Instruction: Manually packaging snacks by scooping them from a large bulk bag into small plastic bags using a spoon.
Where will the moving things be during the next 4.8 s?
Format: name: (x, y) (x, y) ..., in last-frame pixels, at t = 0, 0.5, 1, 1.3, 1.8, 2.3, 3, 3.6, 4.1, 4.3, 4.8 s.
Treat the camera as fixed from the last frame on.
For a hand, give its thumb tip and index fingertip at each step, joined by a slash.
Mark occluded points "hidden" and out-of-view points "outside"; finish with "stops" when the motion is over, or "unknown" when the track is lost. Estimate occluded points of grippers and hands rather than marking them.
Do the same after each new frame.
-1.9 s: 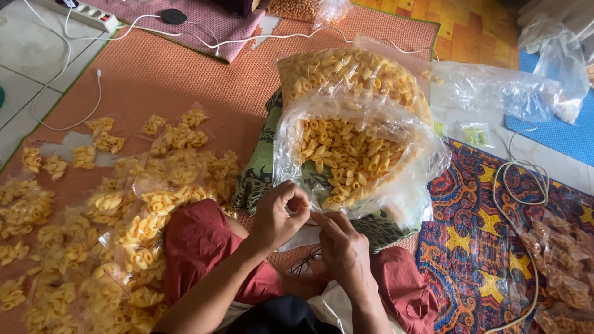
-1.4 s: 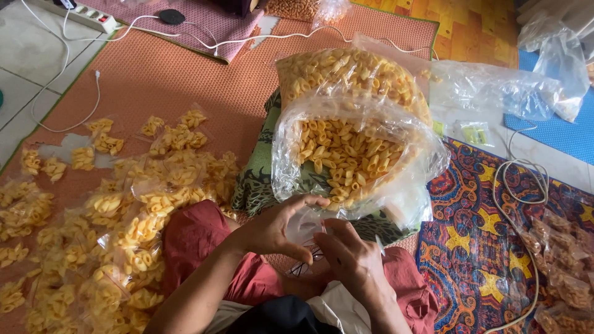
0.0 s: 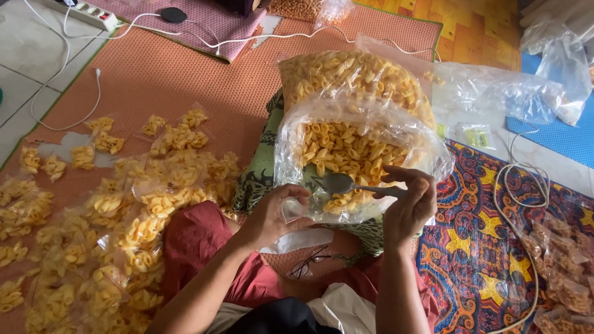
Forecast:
metal spoon: (364, 187) (344, 185) (354, 184) (385, 183) (382, 180) (387, 181) (349, 186) (388, 181) (353, 182) (388, 204) (363, 200)
small clear plastic bag: (293, 210) (293, 192) (294, 188) (315, 180) (337, 173) (295, 159) (291, 168) (316, 166) (324, 166) (316, 166) (311, 172)
left hand: (313, 225)/(310, 194) (316, 204)/(310, 174) (318, 200)/(309, 169) (335, 196)/(327, 167) (353, 188)/(349, 154) (319, 164)/(303, 143) (316, 171)/(301, 146) (337, 177)/(327, 146) (343, 174)/(332, 147) (333, 172)/(322, 152) (330, 174)/(319, 158)
right hand: (429, 184)/(399, 174) (372, 179)/(353, 182) (401, 184)/(378, 183) (462, 190)/(429, 185) (435, 138)/(407, 149) (419, 172)/(413, 169) (369, 183)/(363, 183) (433, 183)/(426, 181) (358, 199)/(347, 191) (406, 219)/(409, 211) (395, 196)/(389, 193)

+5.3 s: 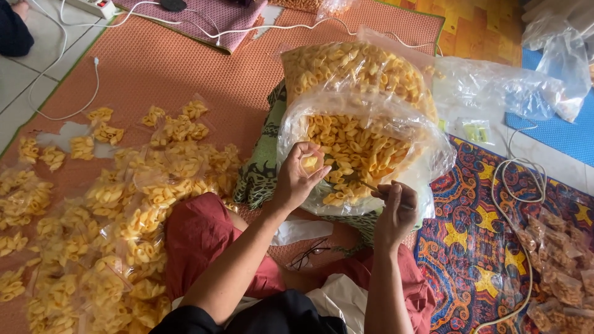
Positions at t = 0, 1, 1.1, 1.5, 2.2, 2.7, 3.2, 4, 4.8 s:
metal spoon: (368, 186) (348, 183) (348, 183) (361, 188) (425, 158) (413, 190) (396, 196) hidden (380, 184)
small clear plastic bag: (311, 162) (325, 173) (325, 173) (337, 174) (373, 169) (373, 173) (377, 188) (376, 187) (353, 159)
left hand: (328, 165)/(316, 146) (342, 182)/(337, 155) (341, 182)/(335, 156) (352, 187)/(349, 159) (387, 177)/(381, 157) (387, 182)/(380, 167) (396, 198)/(391, 174) (397, 197)/(389, 175) (375, 164)/(366, 145)
right hand: (400, 186)/(393, 184) (366, 192)/(361, 181) (357, 199)/(353, 187) (367, 217)/(365, 205) (441, 157)/(451, 144) (427, 192)/(438, 175) (401, 201)/(412, 187) (399, 197)/(406, 185) (395, 188)/(404, 176)

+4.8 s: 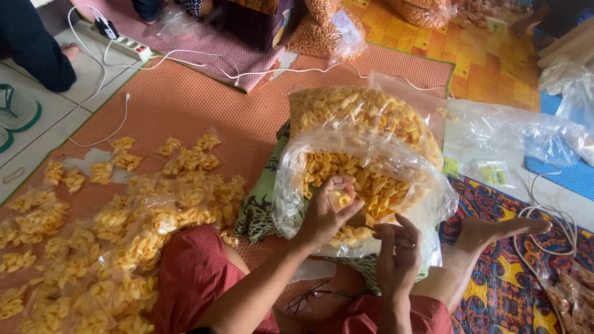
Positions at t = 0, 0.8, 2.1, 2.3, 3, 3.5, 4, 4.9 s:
metal spoon: (369, 225) (393, 221) (420, 227) (422, 227) (377, 207) (360, 228) (366, 219) (369, 211)
small clear plastic bag: (341, 199) (329, 193) (345, 197) (346, 198) (348, 200) (317, 186) (312, 189) (331, 198)
left hand: (361, 205)/(355, 185) (346, 200)/(339, 175) (366, 210)/(358, 178) (362, 210)/(359, 177) (370, 215)/(365, 179) (332, 188)/(326, 163) (332, 195)/(325, 167) (349, 212)/(344, 171)
right hand: (385, 231)/(396, 218) (424, 230)/(435, 224) (464, 235)/(485, 227) (459, 228)/(480, 215) (392, 206)/(391, 190) (378, 225)/(383, 214) (397, 224)/(404, 213) (386, 236)/(392, 224)

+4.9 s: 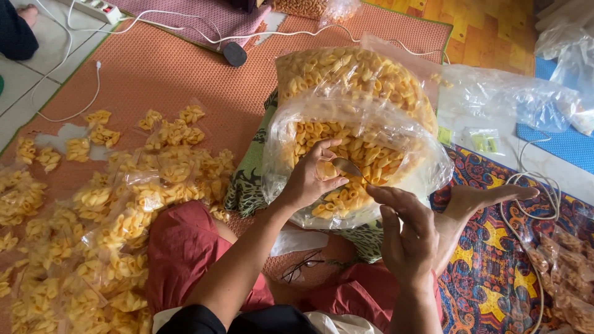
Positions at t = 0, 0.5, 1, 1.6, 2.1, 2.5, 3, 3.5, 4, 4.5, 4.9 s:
metal spoon: (367, 182) (379, 192) (377, 194) (382, 192) (364, 203) (346, 196) (363, 194) (359, 193) (392, 181) (377, 171) (378, 182)
small clear plastic bag: (326, 171) (330, 176) (329, 176) (328, 175) (306, 160) (300, 157) (302, 158) (300, 161) (326, 170) (334, 172) (332, 173)
left hand: (344, 185)/(339, 142) (345, 189)/(344, 148) (345, 188)/(342, 150) (344, 187)/(340, 148) (324, 163)/(313, 134) (320, 159)/(307, 130) (322, 163)/(309, 130) (320, 166)/(308, 131) (339, 183)/(336, 138) (349, 186)/(351, 134) (341, 185)/(349, 137)
right hand: (384, 208)/(391, 195) (397, 227)/(421, 208) (396, 228)/(419, 211) (405, 226)/(428, 215) (387, 199)/(398, 184) (361, 188)/(366, 178) (392, 195)/(401, 186) (378, 190)/(386, 180) (430, 177)/(441, 165) (398, 184)/(402, 165) (393, 201)/(402, 181)

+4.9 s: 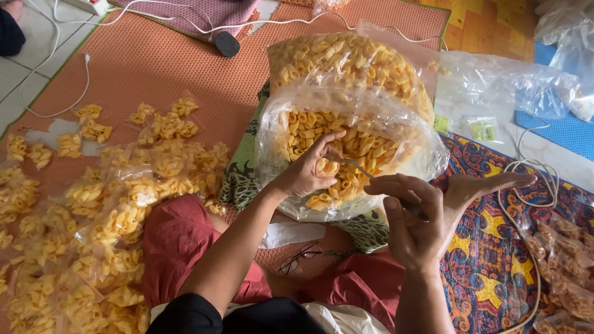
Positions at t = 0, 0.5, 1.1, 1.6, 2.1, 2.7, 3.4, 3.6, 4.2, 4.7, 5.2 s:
metal spoon: (370, 176) (364, 186) (362, 209) (361, 224) (338, 218) (332, 206) hidden hidden hidden hidden hidden
small clear plastic bag: (326, 168) (327, 167) (331, 178) (332, 196) (324, 185) (325, 182) (323, 188) (324, 197) (318, 198) (315, 204) (309, 205)
left hand: (335, 180)/(342, 131) (328, 179)/(339, 129) (337, 193)/(348, 132) (333, 197)/(335, 183) (326, 169)/(329, 172) (333, 157)/(333, 158) (317, 170)/(319, 171) (314, 175)/(320, 176) (308, 181)/(314, 179) (307, 193)/(308, 189) (301, 192)/(302, 191)
right hand: (386, 195)/(395, 174) (373, 212)/(375, 203) (364, 184)/(364, 171) (356, 186)/(354, 187) (342, 172)/(338, 175) (344, 158)/(343, 163) (347, 184)/(345, 186) (346, 191)/(344, 192) (342, 195)/(340, 195) (330, 202)/(333, 195) (325, 203)/(330, 208)

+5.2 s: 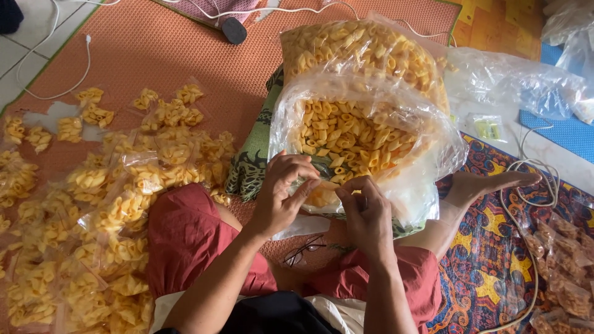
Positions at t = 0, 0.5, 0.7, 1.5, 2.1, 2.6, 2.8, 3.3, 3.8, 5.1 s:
metal spoon: hidden hidden hidden hidden (410, 255) (376, 244) (379, 242) (386, 245) (394, 243) (366, 244)
small clear plastic bag: (323, 195) (79, 208) (84, 236) (71, 236) hidden hidden hidden hidden hidden hidden
small clear plastic bag: hidden hidden hidden hidden (424, 224) (352, 194) (351, 199) (350, 217) (357, 214) (342, 211)
left hand: (317, 181)/(317, 180) (74, 206)/(74, 208) (82, 249)/(79, 244) (79, 241)/(53, 239) (376, 229)/(367, 182) (342, 199)/(336, 169) (348, 207)/(336, 164) (355, 229)/(369, 202) (352, 218)/(356, 197) (352, 241)/(374, 173)
right hand: (339, 192)/(344, 198) (446, 195)/(446, 190) (434, 209)/(436, 190) (441, 209)/(446, 210) (434, 230)/(428, 225) (395, 212)/(386, 201) (381, 214)/(386, 201) (365, 230)/(367, 216) (357, 232)/(365, 220) (355, 239)/(360, 233)

